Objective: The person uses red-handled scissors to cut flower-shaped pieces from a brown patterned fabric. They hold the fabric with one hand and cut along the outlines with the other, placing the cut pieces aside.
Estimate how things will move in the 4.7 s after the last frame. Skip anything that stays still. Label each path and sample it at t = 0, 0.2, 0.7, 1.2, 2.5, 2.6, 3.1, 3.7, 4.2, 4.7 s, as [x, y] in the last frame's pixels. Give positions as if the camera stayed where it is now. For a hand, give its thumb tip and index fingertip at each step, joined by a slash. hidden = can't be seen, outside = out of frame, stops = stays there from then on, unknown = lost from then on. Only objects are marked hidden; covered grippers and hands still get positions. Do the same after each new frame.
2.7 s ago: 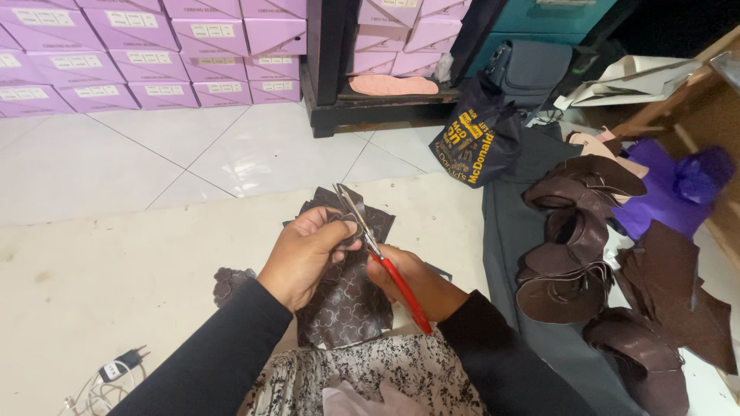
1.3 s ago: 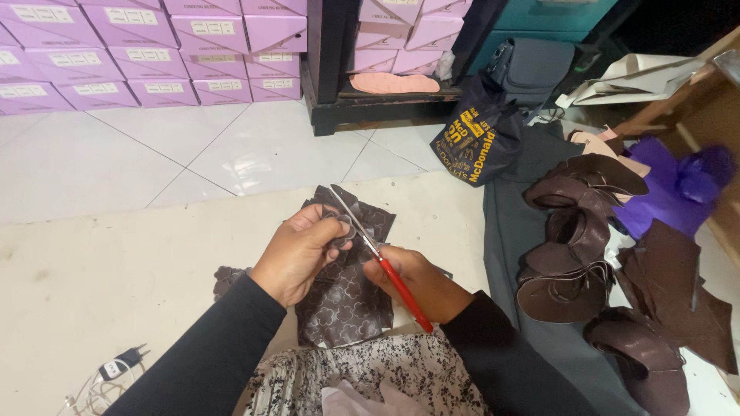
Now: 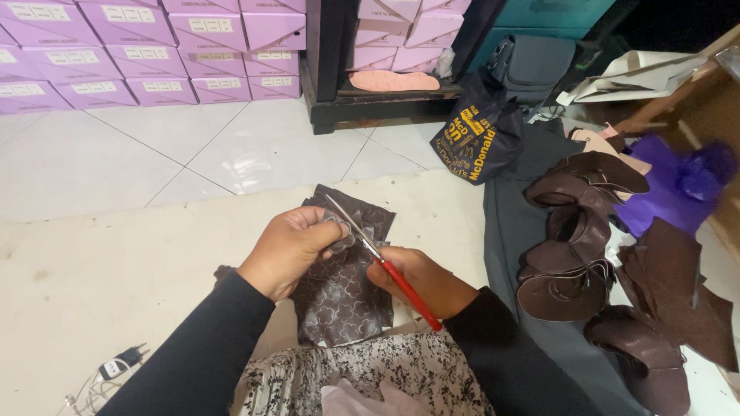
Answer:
red-handled scissors: [380, 259] [379, 260] [381, 250] [377, 252] [388, 242] [406, 233] [425, 224] [392, 241] [373, 252] [373, 249]
flower-shaped brown fabric piece: [338, 231] [335, 232] [344, 214] [338, 209] [344, 212] [351, 224] [368, 240] [346, 216] stops
left hand: [345, 226]/[347, 229] [340, 227]/[344, 234] [349, 221]/[352, 218] [343, 213]/[343, 221] [348, 219]/[348, 221] [353, 231]/[351, 231] [352, 247]/[364, 241] [349, 219]/[354, 216] [341, 208]/[344, 216] [341, 207]/[346, 212]
right hand: [369, 270]/[385, 285] [367, 273]/[385, 289] [370, 253]/[376, 275] [366, 259]/[368, 277] [374, 246]/[375, 260] [382, 238]/[385, 246] [389, 237]/[401, 236] [368, 258]/[373, 256] [354, 265]/[360, 271] [359, 259]/[362, 270]

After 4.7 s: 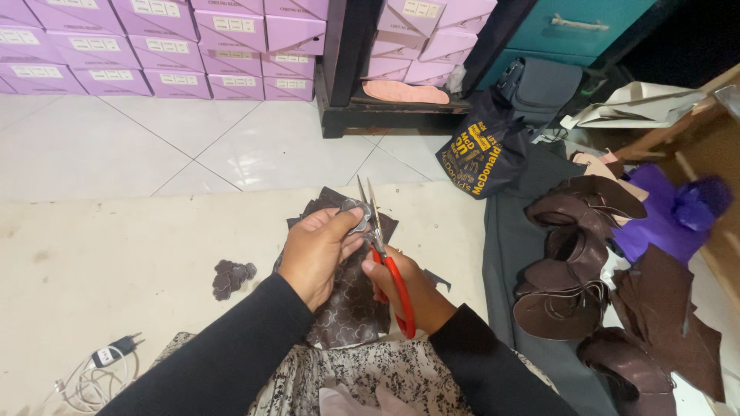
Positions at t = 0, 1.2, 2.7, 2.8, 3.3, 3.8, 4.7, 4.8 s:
left hand: [355, 211]/[359, 217] [349, 212]/[352, 215] [355, 217]/[359, 219] [356, 217]/[360, 220] [358, 219]/[363, 221] [361, 225]/[361, 210] [355, 226]/[342, 205] [356, 225]/[341, 205]
right hand: [367, 263]/[369, 275] [375, 272]/[386, 280] [380, 266]/[383, 274] [377, 271]/[383, 277] [377, 280]/[387, 283] [382, 268]/[384, 274] [373, 291]/[382, 283] [374, 290]/[384, 283]

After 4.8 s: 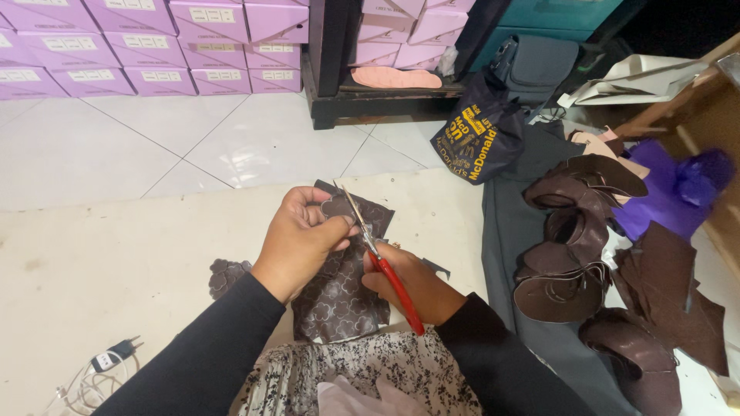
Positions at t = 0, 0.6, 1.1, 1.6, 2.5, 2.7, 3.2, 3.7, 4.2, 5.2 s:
flower-shaped brown fabric piece: [338, 210] [338, 208] [340, 210] [336, 211] [334, 213] [333, 213] [339, 218] [348, 224] [345, 219] [339, 216]
left hand: [345, 219]/[330, 199] [346, 216]/[332, 200] [349, 219]/[336, 203] [343, 218]/[332, 206] [343, 222]/[333, 208] [341, 221]/[332, 208] [347, 224]/[340, 210] [352, 224]/[351, 225] [351, 226]/[352, 219] [346, 223]/[335, 207]

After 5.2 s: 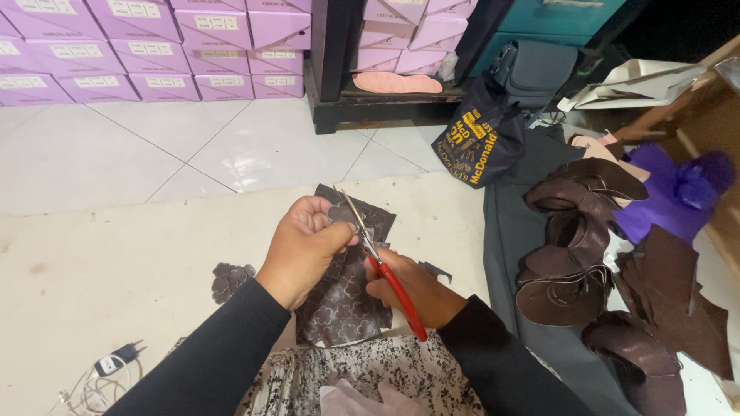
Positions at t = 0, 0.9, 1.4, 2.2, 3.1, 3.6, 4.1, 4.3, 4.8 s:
red-handled scissors: [377, 260] [381, 258] [384, 260] [380, 259] [382, 259] [382, 257] [412, 231] [408, 234] [377, 256]
flower-shaped brown fabric piece: [342, 220] [351, 228] [355, 237] [353, 238] [356, 236] [355, 234] [358, 239] [358, 239] [340, 221]
left hand: [349, 227]/[338, 210] [355, 229]/[356, 226] [354, 229]/[356, 229] [354, 231]/[354, 232] [355, 225]/[357, 225] [349, 222]/[352, 223] [354, 238]/[363, 209] [357, 239]/[362, 209] [345, 219]/[338, 193]
right hand: [369, 290]/[378, 283] [372, 289]/[376, 281] [374, 292]/[376, 279] [371, 288]/[380, 280] [372, 285]/[380, 281] [372, 280]/[381, 281] [388, 238]/[390, 245] [382, 248]/[387, 249] [363, 277]/[367, 282]

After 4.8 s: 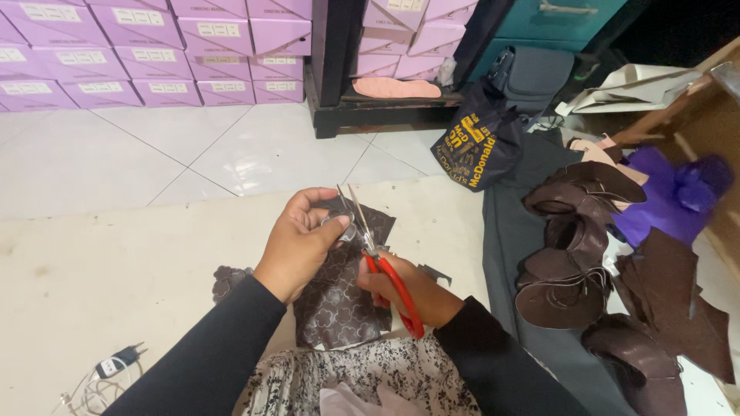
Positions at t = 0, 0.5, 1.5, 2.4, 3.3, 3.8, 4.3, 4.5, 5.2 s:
red-handled scissors: [377, 258] [372, 258] [422, 223] [484, 211] [487, 206] [473, 214] [472, 215] [477, 220] hidden
flower-shaped brown fabric piece: [340, 224] [337, 224] [364, 232] [201, 249] [218, 269] stops
brown flower-patterned fabric sheet: [341, 298] [341, 298] [341, 298] [341, 298] [344, 265] [350, 267] stops
left hand: [346, 222]/[338, 196] [341, 220]/[331, 193] [358, 246]/[358, 229] [205, 240]/[191, 249] [311, 254]/[295, 245] [318, 257]/[312, 253] [341, 269]/[334, 271] [350, 270]/[342, 275] [341, 269]/[324, 260]
right hand: [363, 279]/[367, 284] [358, 273]/[368, 286] [383, 239]/[393, 237] [453, 203]/[454, 206] [460, 209]/[458, 211] [442, 220]/[432, 227] [439, 229]/[438, 236] [441, 248]/[447, 244] [507, 353]/[508, 340]

